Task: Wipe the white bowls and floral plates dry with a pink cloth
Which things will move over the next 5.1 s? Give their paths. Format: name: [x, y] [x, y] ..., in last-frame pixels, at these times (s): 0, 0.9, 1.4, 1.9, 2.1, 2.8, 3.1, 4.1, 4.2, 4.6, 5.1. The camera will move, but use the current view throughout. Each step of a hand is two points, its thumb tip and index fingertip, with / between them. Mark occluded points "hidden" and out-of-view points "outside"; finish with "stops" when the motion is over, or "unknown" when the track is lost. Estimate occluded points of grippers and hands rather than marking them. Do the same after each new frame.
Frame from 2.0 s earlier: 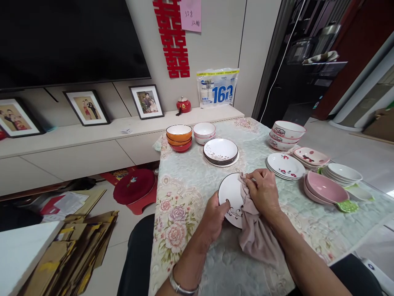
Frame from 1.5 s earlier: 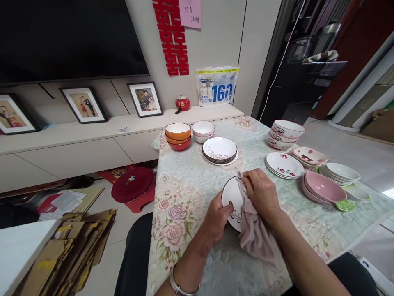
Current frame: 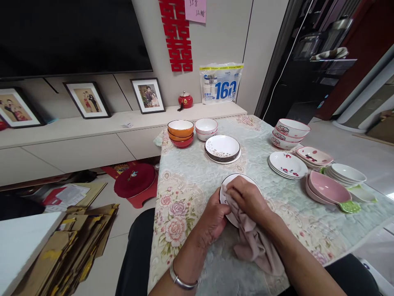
small white plate with brown flowers: [241, 197] [238, 196] [238, 200] [238, 205] [237, 200] [238, 195] [237, 198] [242, 197] [238, 197] [229, 189] [229, 185]
pink cloth: [255, 237] [253, 229] [254, 229] [252, 234] [255, 230] [245, 233] [247, 226] [243, 235] [245, 232] [248, 225] [245, 226]
left hand: [232, 215]/[236, 189] [236, 214]/[238, 184] [237, 219]/[243, 189] [237, 219]/[242, 195] [234, 213]/[237, 187] [236, 214]/[237, 188] [236, 215]/[240, 188] [234, 215]/[235, 189] [234, 215]/[237, 188] [224, 204]/[218, 178] [223, 201]/[217, 177]
right hand: [233, 188]/[230, 190] [246, 177]/[247, 180] [245, 176]/[243, 177] [234, 183]/[230, 180] [245, 179]/[242, 179] [235, 183]/[234, 184] [244, 178]/[241, 176] [229, 191]/[226, 193] [237, 184]/[235, 185] [252, 178]/[252, 180] [243, 180]/[244, 181]

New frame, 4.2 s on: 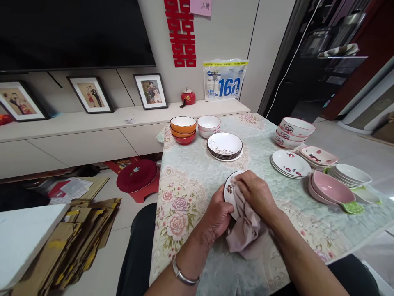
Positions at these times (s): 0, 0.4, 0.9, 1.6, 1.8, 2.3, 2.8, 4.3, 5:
small white plate with brown flowers: [240, 194] [231, 187] [231, 183] [241, 175] [225, 183] [226, 191] [238, 200] [239, 201] [240, 206]
pink cloth: [246, 229] [248, 222] [246, 223] [248, 213] [246, 215] [256, 211] [281, 212] [242, 216] [246, 219]
left hand: [236, 212]/[239, 186] [225, 201]/[220, 175] [225, 198]/[219, 174] [217, 179]/[224, 182] [207, 174]/[226, 177] [224, 194]/[224, 178] [235, 207]/[239, 190] [243, 205]/[240, 189] [240, 208]/[238, 191]
right hand: [239, 181]/[237, 182] [254, 176]/[254, 178] [245, 178]/[246, 179] [261, 177]/[254, 170] [245, 194]/[235, 186] [271, 183]/[259, 178] [319, 180]/[297, 173] [228, 193]/[219, 188] [229, 191]/[219, 187]

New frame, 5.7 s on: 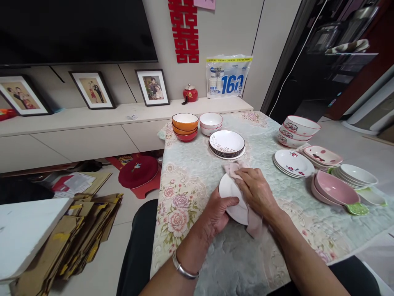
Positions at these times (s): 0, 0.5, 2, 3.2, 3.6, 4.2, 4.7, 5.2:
pink cloth: [252, 212] [258, 211] [260, 217] [256, 221] [255, 224] [257, 213] [255, 216] [256, 217]
right hand: [238, 180]/[233, 175] [245, 176]/[241, 176] [244, 178]/[240, 178] [237, 183]/[230, 181] [232, 188]/[224, 188] [247, 177]/[244, 175] [237, 182]/[231, 178] [234, 186]/[226, 179]

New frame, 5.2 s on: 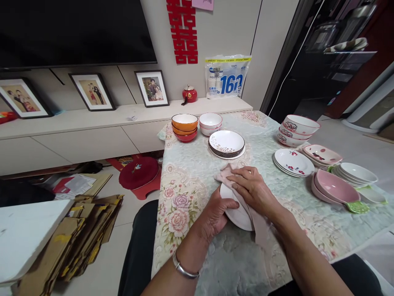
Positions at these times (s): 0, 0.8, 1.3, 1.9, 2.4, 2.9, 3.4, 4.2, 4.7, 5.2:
small white plate with brown flowers: [238, 204] [239, 203] [242, 206] [238, 201] [239, 202] [233, 194] stops
pink cloth: [256, 216] [252, 220] [257, 224] [250, 217] [255, 220] [253, 215] [251, 215] [249, 212] [247, 213] [245, 212]
left hand: [241, 206]/[238, 183] [246, 205]/[241, 185] [245, 206]/[241, 184] [246, 202]/[238, 179] [245, 204]/[239, 180] [234, 187]/[230, 176] [229, 182]/[230, 174] stops
right hand: [234, 185]/[227, 179] [230, 189]/[223, 186] [234, 186]/[227, 184] [235, 183]/[228, 179] [238, 182]/[231, 179] [243, 182]/[241, 183] [244, 185]/[246, 188] [240, 180]/[240, 181] stops

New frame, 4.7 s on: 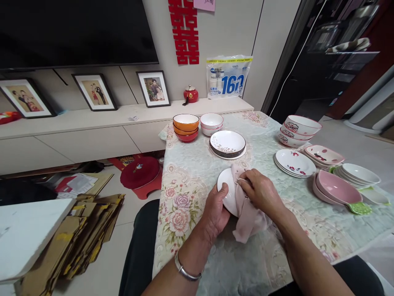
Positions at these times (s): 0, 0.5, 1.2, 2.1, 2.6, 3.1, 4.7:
small white plate with brown flowers: [233, 193] [233, 193] [232, 192] [232, 186] [229, 181] [241, 181] hidden
pink cloth: [248, 213] [246, 212] [243, 212] [250, 209] [250, 211] [253, 197] [253, 197]
left hand: [229, 182]/[231, 175] [230, 182]/[232, 175] [230, 182]/[232, 175] [227, 180]/[227, 172] [226, 181]/[223, 172] [247, 201]/[250, 183] [246, 202]/[245, 185]
right hand: [240, 181]/[241, 183] [240, 180]/[241, 183] [240, 180]/[240, 181] [252, 175]/[250, 175] [249, 179]/[248, 183] [264, 169]/[249, 171] unknown

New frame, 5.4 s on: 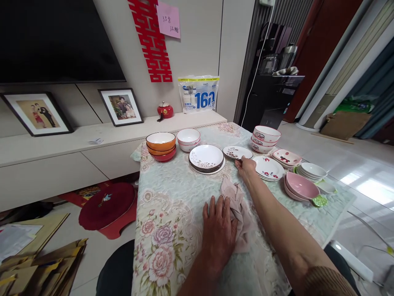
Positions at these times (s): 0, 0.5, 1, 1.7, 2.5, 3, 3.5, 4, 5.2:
pink cloth: [238, 212] [238, 212] [238, 212] [238, 212] [238, 212] [238, 212] [236, 227] [233, 195] [235, 205]
dark-rimmed white floral plate: [206, 156] [206, 156] [206, 156] [206, 157] [213, 163] [213, 196] [204, 196] [217, 202] [231, 215]
left hand: [230, 218]/[229, 199] [231, 218]/[229, 199] [234, 219]/[229, 200] [236, 219]/[229, 199] [221, 205]/[220, 192] [207, 204]/[203, 189] [201, 203]/[194, 192] [201, 197]/[208, 192] [232, 229]/[223, 196]
right hand: [243, 152]/[242, 154] [243, 154]/[242, 156] [225, 156]/[228, 160] [217, 160]/[221, 162] [225, 166]/[228, 166] [231, 184]/[236, 189] [242, 207]/[232, 204] [235, 193]/[230, 189] [228, 197]/[221, 190]

